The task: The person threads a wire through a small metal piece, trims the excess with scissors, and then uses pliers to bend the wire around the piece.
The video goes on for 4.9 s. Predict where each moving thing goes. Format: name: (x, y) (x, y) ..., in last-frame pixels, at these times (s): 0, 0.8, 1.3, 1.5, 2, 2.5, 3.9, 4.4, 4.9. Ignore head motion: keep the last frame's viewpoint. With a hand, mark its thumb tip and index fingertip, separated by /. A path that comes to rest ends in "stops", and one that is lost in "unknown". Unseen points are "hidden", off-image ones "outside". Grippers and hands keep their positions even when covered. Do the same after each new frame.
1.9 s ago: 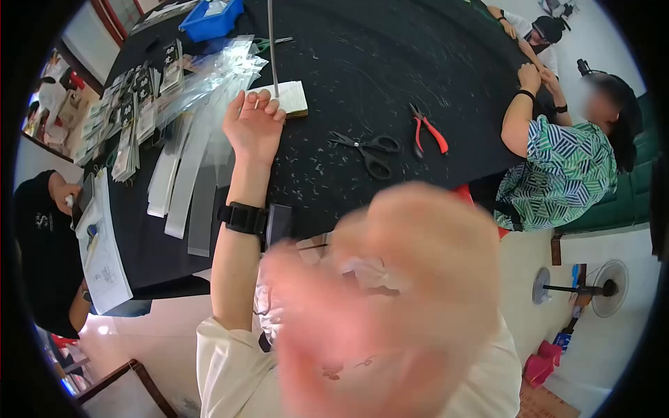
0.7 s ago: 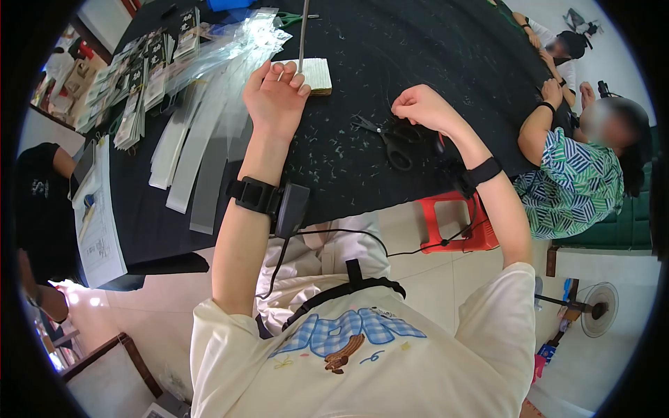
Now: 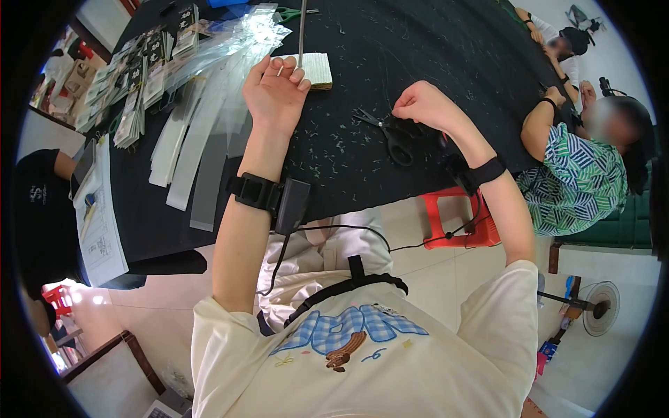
thin wire: (389, 98) (387, 94) (388, 115) (388, 124) (385, 130) (385, 136) (383, 118) stops
left hand: (268, 57)/(275, 68) (315, 61)/(327, 68) (356, 88)/(372, 93) (358, 90)/(375, 98) (358, 92)/(370, 101) (373, 130)/(377, 139) (380, 118)/(380, 121) (379, 108)/(379, 112) (383, 112)/(381, 113)
right hand: (398, 113)/(400, 112) (398, 112)/(398, 112) (395, 132)/(396, 131) (395, 139)/(396, 138) (391, 139)/(391, 138) (390, 134)/(390, 135) (386, 120)/(387, 117) (389, 119)/(381, 121) (389, 120)/(384, 122)

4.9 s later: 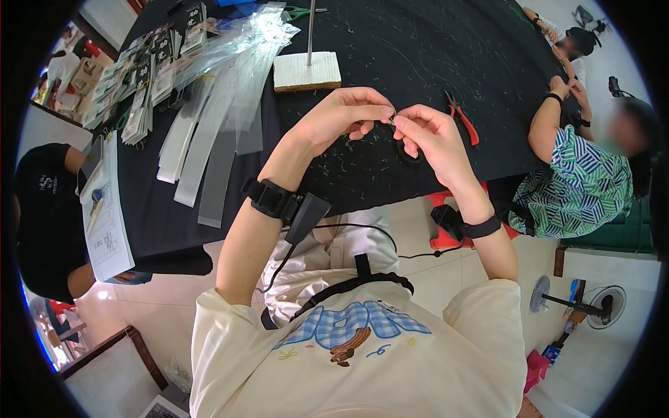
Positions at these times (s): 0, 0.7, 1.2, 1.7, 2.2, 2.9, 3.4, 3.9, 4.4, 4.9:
thin wire: (394, 115) (394, 119) (393, 123) (392, 115) (395, 116) (396, 112) (400, 116) (399, 120) (404, 122) (395, 132)
small metal piece: (392, 120) (394, 122) (392, 122) (391, 122) (402, 128) (425, 145) (430, 150) (433, 149) (437, 151) (419, 159)
left hand: (391, 111)/(389, 112) (393, 117)/(391, 121) (390, 120)/(388, 125) (387, 111)/(387, 115) (382, 100)/(381, 108) (366, 79)/(367, 90) (365, 81)/(372, 88) (356, 81)/(361, 91) (368, 87)/(391, 83) (347, 60)/(390, 69)
right hand: (397, 120)/(393, 122) (395, 127)/(394, 130) (393, 130)/(393, 133) (394, 128)/(392, 129) (405, 132)/(401, 133) (428, 148)/(424, 149) (433, 154)/(429, 154) (436, 150)/(433, 151) (440, 150)/(436, 150) (421, 162)/(419, 163)

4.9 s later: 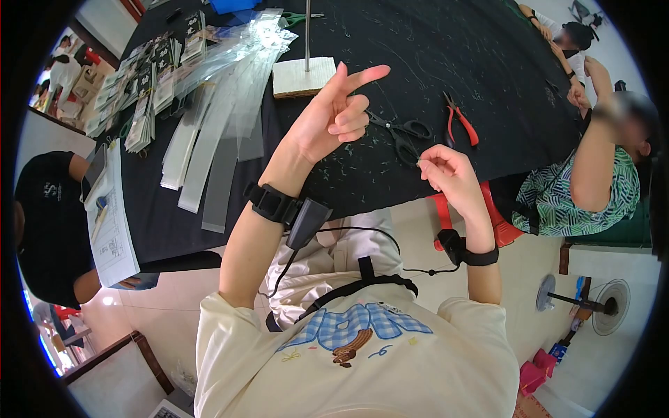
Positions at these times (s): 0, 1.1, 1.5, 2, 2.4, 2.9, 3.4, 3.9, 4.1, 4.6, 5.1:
thin wire: (393, 136) (366, 154) (386, 147) (397, 145) (398, 140) (401, 142) (368, 117) (365, 116) (364, 115) (360, 110) (360, 110)
small metal piece: (418, 162) (377, 183) (402, 172) (420, 150) (418, 156) (419, 145) (409, 140) stops
left hand: (343, 66)/(386, 74) (361, 69)/(354, 43) (339, 66)/(379, 66) (374, 92)/(401, 113) (347, 71)/(377, 72) (406, 126)/(414, 130) (404, 139)/(408, 138) (400, 141)/(402, 143) (404, 138)/(406, 142) (403, 135)/(401, 136) (402, 136)/(401, 137)
right hand: (420, 165)/(419, 165) (380, 188)/(381, 188) (405, 174)/(404, 178) (422, 156)/(421, 154) (421, 162)/(420, 162) (424, 152)/(425, 148) (420, 147)/(426, 143) (418, 145)/(424, 140) (419, 143)/(424, 138) (418, 142)/(422, 132) (417, 143)/(421, 132)

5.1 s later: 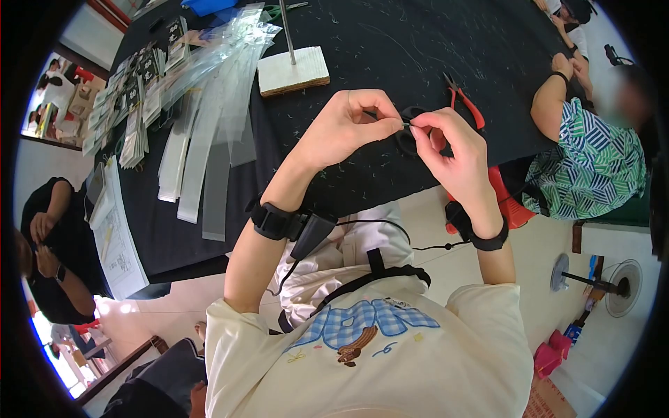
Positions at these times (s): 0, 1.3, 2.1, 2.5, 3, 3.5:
red-handled pliers: (460, 97) (460, 97) (460, 97) (458, 101) (467, 97) (418, 174)
thin wire: (349, 101) (341, 101) (328, 101) (347, 180) (331, 173) (326, 175)
small metal piece: (407, 124) (399, 110) (405, 107) (380, 158) (368, 154) (360, 151)
left hand: (398, 127)/(397, 128) (391, 112)/(390, 116) (389, 119)/(387, 117) (373, 170)/(372, 168) (363, 163)/(365, 160) (358, 164)/(356, 164)
right hand: (415, 132)/(418, 121) (348, 301)/(333, 315) (413, 336)/(421, 333) (458, 113)/(472, 106) (463, 109)/(469, 116) (438, 190)/(430, 185)

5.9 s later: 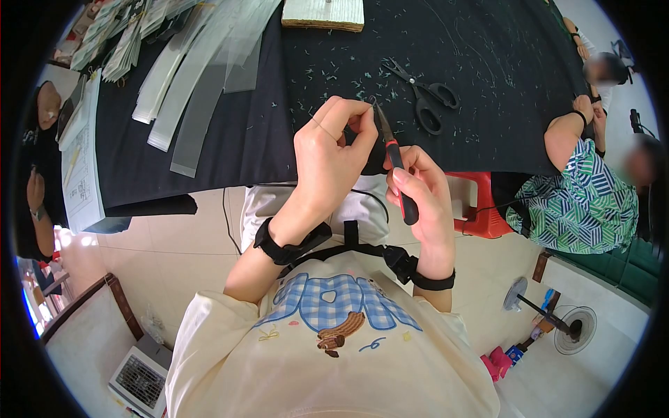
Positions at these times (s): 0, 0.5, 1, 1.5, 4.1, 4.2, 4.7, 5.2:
red-handled pliers: (394, 155) (393, 154) (393, 154) (391, 153) (392, 149) (392, 148) (392, 152) (469, 132)
right hand: (395, 172)/(404, 178) (391, 173)/(402, 178) (390, 171)/(403, 180) (390, 171)/(400, 178) (390, 167)/(397, 176) (390, 167)/(397, 175) (389, 166)/(394, 176) (460, 136)/(457, 147)

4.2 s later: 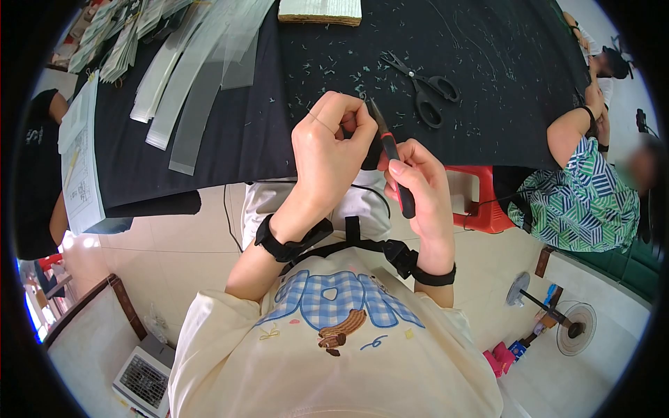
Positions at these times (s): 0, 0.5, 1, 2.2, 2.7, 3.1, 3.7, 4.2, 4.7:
black scissors: (420, 84) (420, 84) (420, 84) (422, 84) (457, 78) (462, 92) (406, 133) (399, 129) (398, 129)
red-handled pliers: (390, 147) (389, 153) (470, 131) (504, 86) stops
right hand: (389, 164)/(397, 172) (388, 163)/(393, 173) (461, 132)/(458, 143) (434, 107)/(447, 88) (455, 108)/(476, 86) (439, 117)/(477, 90) (390, 163)/(428, 119) (387, 158)/(419, 120) (389, 158)/(417, 122)

